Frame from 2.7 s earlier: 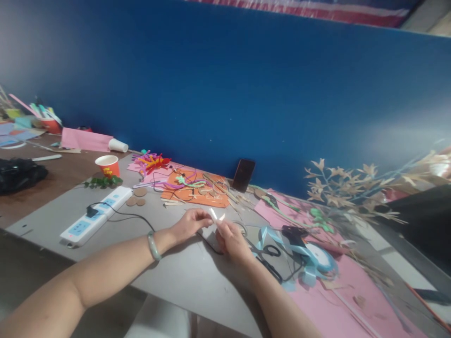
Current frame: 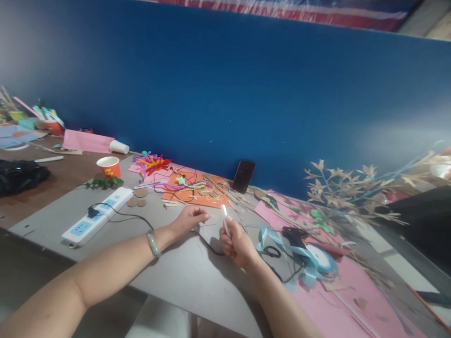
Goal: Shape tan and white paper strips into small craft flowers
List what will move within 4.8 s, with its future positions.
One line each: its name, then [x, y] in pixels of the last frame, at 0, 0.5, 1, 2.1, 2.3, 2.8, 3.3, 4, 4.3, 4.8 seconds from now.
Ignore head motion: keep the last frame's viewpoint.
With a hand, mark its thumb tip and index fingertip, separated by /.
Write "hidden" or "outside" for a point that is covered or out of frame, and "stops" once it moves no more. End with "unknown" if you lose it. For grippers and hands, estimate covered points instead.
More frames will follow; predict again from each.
white pen-like stick: [225, 218] [213, 217] [214, 217] [265, 204] [261, 205] [243, 208] [238, 208] [238, 212] [231, 215] [230, 216]
tan paper strip: [213, 218] [221, 219] [220, 220] [232, 229] [231, 231] hidden hidden hidden hidden hidden
tan paper strip: hidden hidden hidden hidden hidden hidden [181, 195] [222, 216] [219, 223] [219, 226]
left hand: [211, 216]/[207, 220] [213, 222]/[211, 226] [213, 222]/[211, 225] [227, 226]/[228, 229] [219, 229]/[221, 226] [172, 196]/[174, 199] [174, 198]/[175, 202] [220, 222]/[217, 222] [220, 225]/[216, 227] [220, 227]/[216, 230]
right hand: [228, 214]/[226, 233] [213, 222]/[215, 231] [216, 220]/[215, 230] [262, 207]/[261, 219] [257, 207]/[256, 219] [240, 211]/[243, 222] [236, 212]/[240, 224] [227, 217]/[226, 218] [221, 220]/[223, 226] [221, 221]/[224, 228]

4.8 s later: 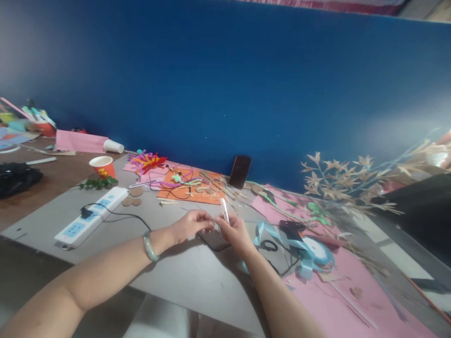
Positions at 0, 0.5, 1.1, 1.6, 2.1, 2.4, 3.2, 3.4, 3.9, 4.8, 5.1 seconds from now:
white pen-like stick: [225, 211] [225, 211] [226, 211] [224, 211] [228, 209] [227, 209] [224, 212] [226, 211] [228, 206] [211, 215] [212, 213]
tan paper strip: [214, 222] [214, 220] [213, 220] [212, 222] [215, 217] [214, 218] [212, 220] [213, 220] [214, 211] stops
left hand: [216, 223]/[212, 227] [214, 220]/[210, 223] [214, 223]/[211, 224] [213, 222]/[207, 224] stops

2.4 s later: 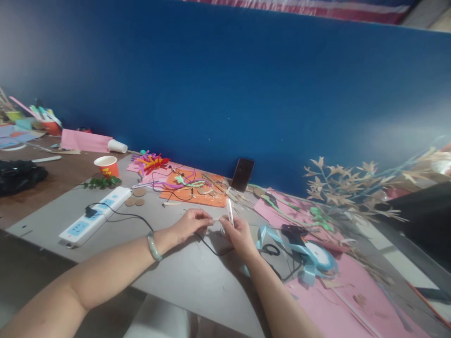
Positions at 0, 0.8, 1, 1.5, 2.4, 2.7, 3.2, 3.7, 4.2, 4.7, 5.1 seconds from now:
white pen-like stick: [230, 212] [227, 215] [229, 213] [231, 209] [213, 217] [215, 215] [222, 214] [225, 210] [214, 216] stops

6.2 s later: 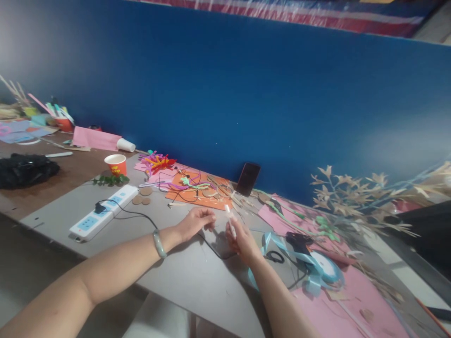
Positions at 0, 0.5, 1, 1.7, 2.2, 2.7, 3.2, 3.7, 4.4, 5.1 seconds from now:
white pen-like stick: [230, 219] [219, 219] [235, 214] [219, 218] [226, 219] [229, 215] [219, 218] [275, 211] stops
tan paper strip: [218, 219] [224, 220] [222, 217] [225, 219] [220, 219] [219, 219] [223, 220] [232, 222] [239, 226] hidden
left hand: [219, 217]/[215, 222] [220, 222]/[215, 227] [218, 217]/[214, 222] [220, 221]/[215, 227] [219, 219]/[214, 225] [219, 219]/[214, 226] [221, 222]/[215, 228] [225, 224]/[222, 227] [234, 217]/[232, 220] [232, 192]/[231, 194]
right hand: [232, 216]/[230, 230] [221, 221]/[219, 235] [239, 213]/[236, 229] [221, 221]/[220, 234] [227, 219]/[227, 237] [230, 218]/[231, 231] [223, 220]/[223, 237] [277, 208]/[265, 220] [281, 212]/[268, 223] [277, 213]/[265, 225]

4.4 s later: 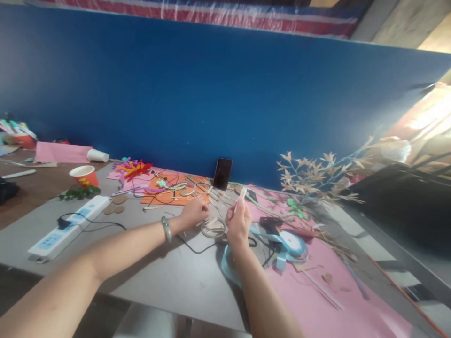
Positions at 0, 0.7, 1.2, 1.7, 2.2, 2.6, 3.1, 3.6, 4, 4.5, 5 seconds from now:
white pen-like stick: [240, 199] [239, 198] [216, 201] [206, 210] [203, 212] [207, 208] stops
tan paper strip: hidden [212, 192] [199, 206] [195, 219] [193, 221] [195, 216] [193, 216] [195, 217] [194, 218] [197, 214] [198, 214]
left hand: [208, 211]/[207, 214] [208, 188]/[208, 190] [198, 210]/[195, 213] [195, 219]/[192, 223] [194, 218]/[190, 224] [192, 217]/[191, 218] [186, 217]/[186, 221] [185, 220]/[190, 218] [192, 217]/[191, 225] [188, 217]/[189, 222] [191, 214]/[192, 224]
right hand: [242, 198]/[234, 211] [240, 200]/[232, 213] [211, 204]/[214, 215] [197, 216]/[200, 224] [194, 218]/[196, 224] [199, 213]/[201, 221] [200, 212]/[200, 218] [199, 214]/[203, 222] [199, 214]/[202, 221] [199, 218]/[198, 211] [197, 215]/[201, 221]

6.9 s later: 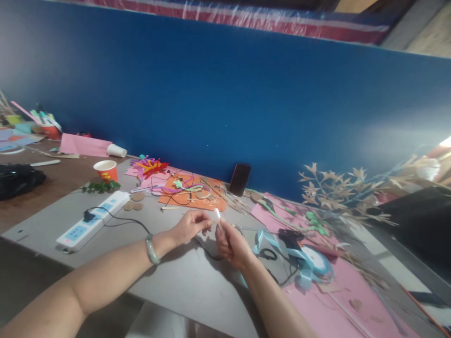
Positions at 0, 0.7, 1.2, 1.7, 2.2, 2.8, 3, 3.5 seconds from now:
white pen-like stick: [218, 218] [211, 219] [212, 219] [229, 215] [211, 219] [232, 215] [229, 215] [211, 220]
right hand: [220, 218]/[220, 236] [213, 222]/[215, 235] [216, 220]/[216, 237] [232, 213]/[229, 227] [213, 221]/[215, 237] [234, 212]/[232, 227] [230, 213]/[228, 227] [213, 221]/[214, 236]

